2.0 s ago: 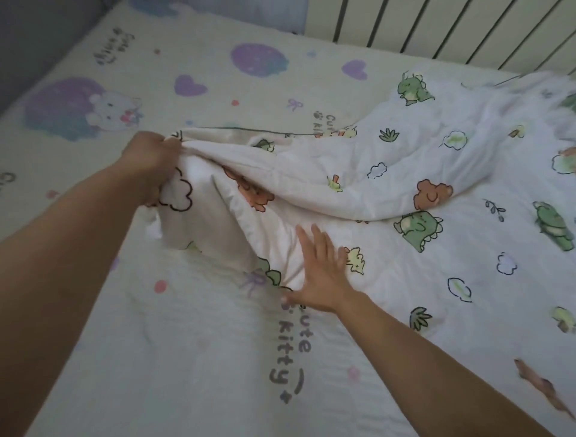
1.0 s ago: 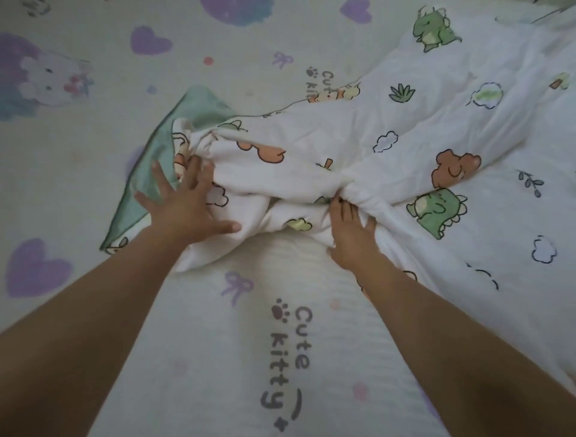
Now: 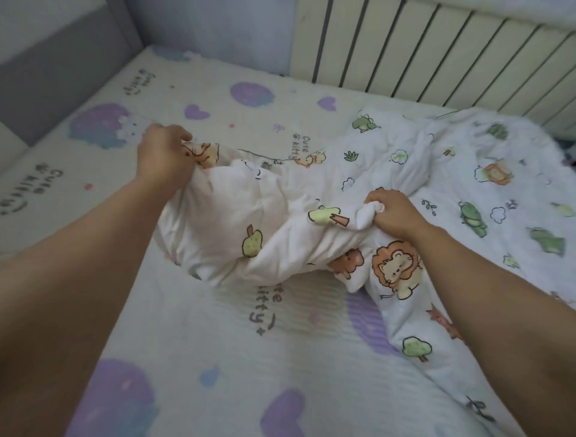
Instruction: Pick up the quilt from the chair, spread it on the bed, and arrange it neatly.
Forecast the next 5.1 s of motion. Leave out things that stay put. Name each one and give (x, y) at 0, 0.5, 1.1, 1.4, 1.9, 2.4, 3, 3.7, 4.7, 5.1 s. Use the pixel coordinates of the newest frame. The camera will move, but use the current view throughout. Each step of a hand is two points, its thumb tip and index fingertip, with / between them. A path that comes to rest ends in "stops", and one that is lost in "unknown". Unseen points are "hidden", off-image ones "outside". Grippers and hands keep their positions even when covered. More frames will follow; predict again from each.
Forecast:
white quilt with cartoon animal print: (405, 189) (386, 220) (376, 220) (376, 219) (373, 234) (369, 244) (355, 250) (382, 270) (382, 283) (406, 296)
left hand: (183, 152)/(184, 132) (221, 250)/(197, 204) (227, 295)/(213, 289) (196, 233)/(194, 233) (121, 297)/(104, 291) (254, 416)/(259, 348) (311, 368)/(315, 360) (276, 374)/(270, 384) outside/(479, 422) outside
right hand: (376, 216)/(364, 213) (334, 261)/(340, 218) (317, 272)/(302, 259) (309, 236)/(303, 242) (274, 321)/(285, 324) (372, 382)/(362, 349) (383, 362)/(384, 324) (467, 434)/(445, 436) outside outside

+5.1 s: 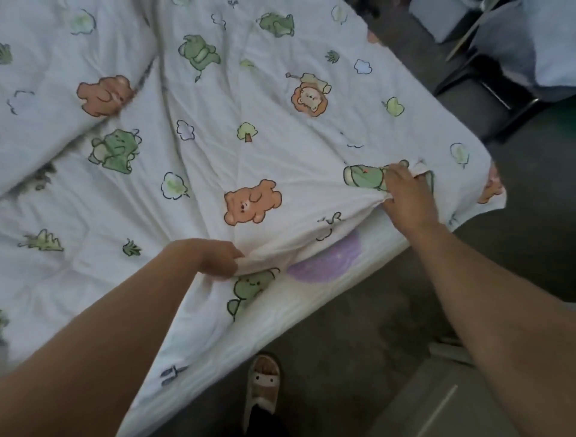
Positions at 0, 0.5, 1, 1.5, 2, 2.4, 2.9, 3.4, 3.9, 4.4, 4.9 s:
white quilt with cartoon animal print: (162, 162) (180, 175) (192, 180) (203, 175) (189, 188) (153, 179) (153, 179) (89, 203) (36, 255) (66, 247) (35, 257)
left hand: (229, 269)/(244, 262) (321, 264)/(324, 259) (293, 257)/(290, 243) (356, 314)/(344, 315) (341, 314)/(346, 299) (235, 254)/(249, 241) outside outside outside outside outside
right hand: (391, 203)/(388, 184) (406, 215)/(404, 207) (394, 220)/(398, 224) (445, 223)/(448, 192) (420, 242)/(424, 230) (298, 183)/(287, 166) (33, 257)/(29, 250) outside outside outside outside

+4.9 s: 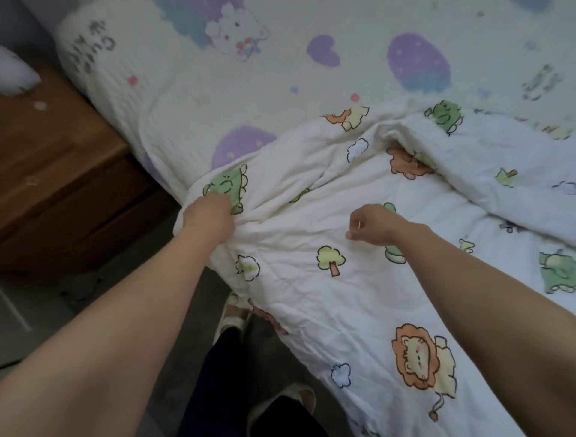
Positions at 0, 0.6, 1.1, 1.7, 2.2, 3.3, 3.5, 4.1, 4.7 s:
white quilt with cartoon animal print: (455, 243) (409, 253) (407, 245) (390, 211) (394, 200) (362, 216) (375, 214) (449, 255) (366, 205)
left hand: (224, 214)/(222, 207) (288, 134)/(282, 137) (311, 118)/(308, 116) (291, 95)/(291, 92) (286, 118)/(270, 114) (207, 176)/(211, 175) (207, 176)/(212, 162) (250, 249)/(244, 245) (189, 173)/(186, 175)
right hand: (346, 234)/(356, 234) (394, 100)/(397, 99) (403, 119)/(404, 116) (371, 62)/(378, 47) (351, 73)/(355, 59) (326, 92)/(328, 88) (332, 92)/(324, 89) (413, 117)/(420, 123) (310, 67)/(316, 68)

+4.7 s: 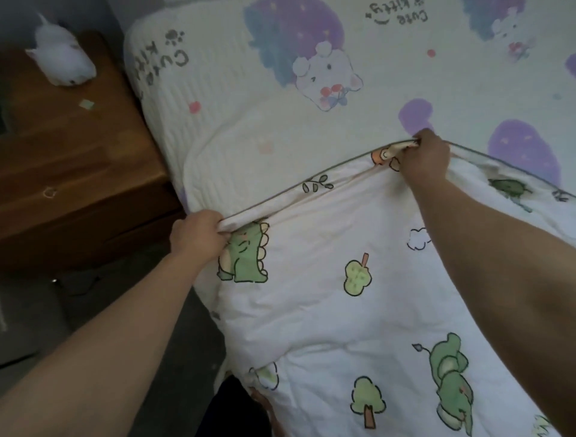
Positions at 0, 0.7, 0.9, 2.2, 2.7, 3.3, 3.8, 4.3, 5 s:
white quilt with cartoon animal print: (414, 306) (414, 283) (417, 284) (478, 258) (506, 243) (486, 205) (489, 213) (545, 232) outside
left hand: (228, 229)/(224, 232) (214, 203)/(217, 185) (305, 199)/(318, 174) (449, 187)/(460, 167) (451, 186)/(455, 166) (451, 156)/(450, 136) (467, 150)/(458, 140) (564, 156)/(567, 137) (567, 161)/(567, 142)
right hand: (409, 149)/(413, 148) (379, 153)/(410, 124) (408, 162)/(410, 136) (569, 194)/(569, 193) outside (515, 107)/(534, 88) (535, 128)/(545, 117) outside outside

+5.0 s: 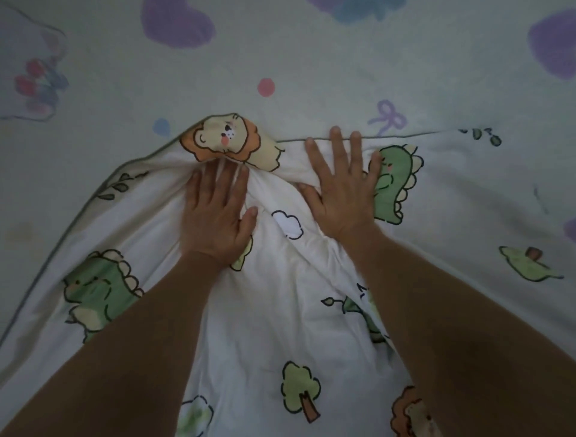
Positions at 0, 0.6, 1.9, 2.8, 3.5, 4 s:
white quilt with cartoon animal print: (297, 306) (289, 290) (312, 305) (316, 214) (369, 225) (403, 161)
left hand: (252, 206)/(239, 168) (249, 209)/(240, 173) (239, 151)/(226, 139) (268, 152)/(257, 108) (336, 42)/outside outside
right hand: (301, 180)/(314, 141) (301, 182)/(313, 142) (381, 159)/(388, 128) outside (443, 145)/(477, 130) outside

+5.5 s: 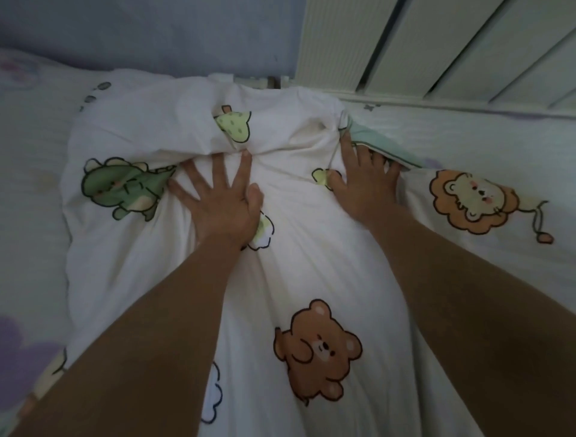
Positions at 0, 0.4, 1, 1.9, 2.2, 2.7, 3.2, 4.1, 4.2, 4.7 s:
white quilt with cartoon animal print: (311, 284) (320, 292) (316, 251) (292, 251) (289, 246) (291, 229) (295, 228) (299, 222) (292, 226) (290, 241)
left hand: (253, 183)/(242, 150) (252, 184)/(241, 153) (253, 189)/(244, 159) (180, 118)/(172, 108) (193, 129)/(168, 89) (180, 91)/(167, 87) (280, 94)/(273, 78) (283, 108)/(268, 111) (283, 108)/(268, 110) (277, 113)/(267, 83)
right hand: (334, 170)/(349, 133) (405, 163)/(421, 132) (379, 101)/(412, 77) (343, 124)/(353, 112) (341, 125)/(352, 112) (341, 122)/(351, 103) (339, 123)/(349, 117) (313, 170)/(319, 140) (301, 184)/(313, 155) (300, 184)/(312, 150)

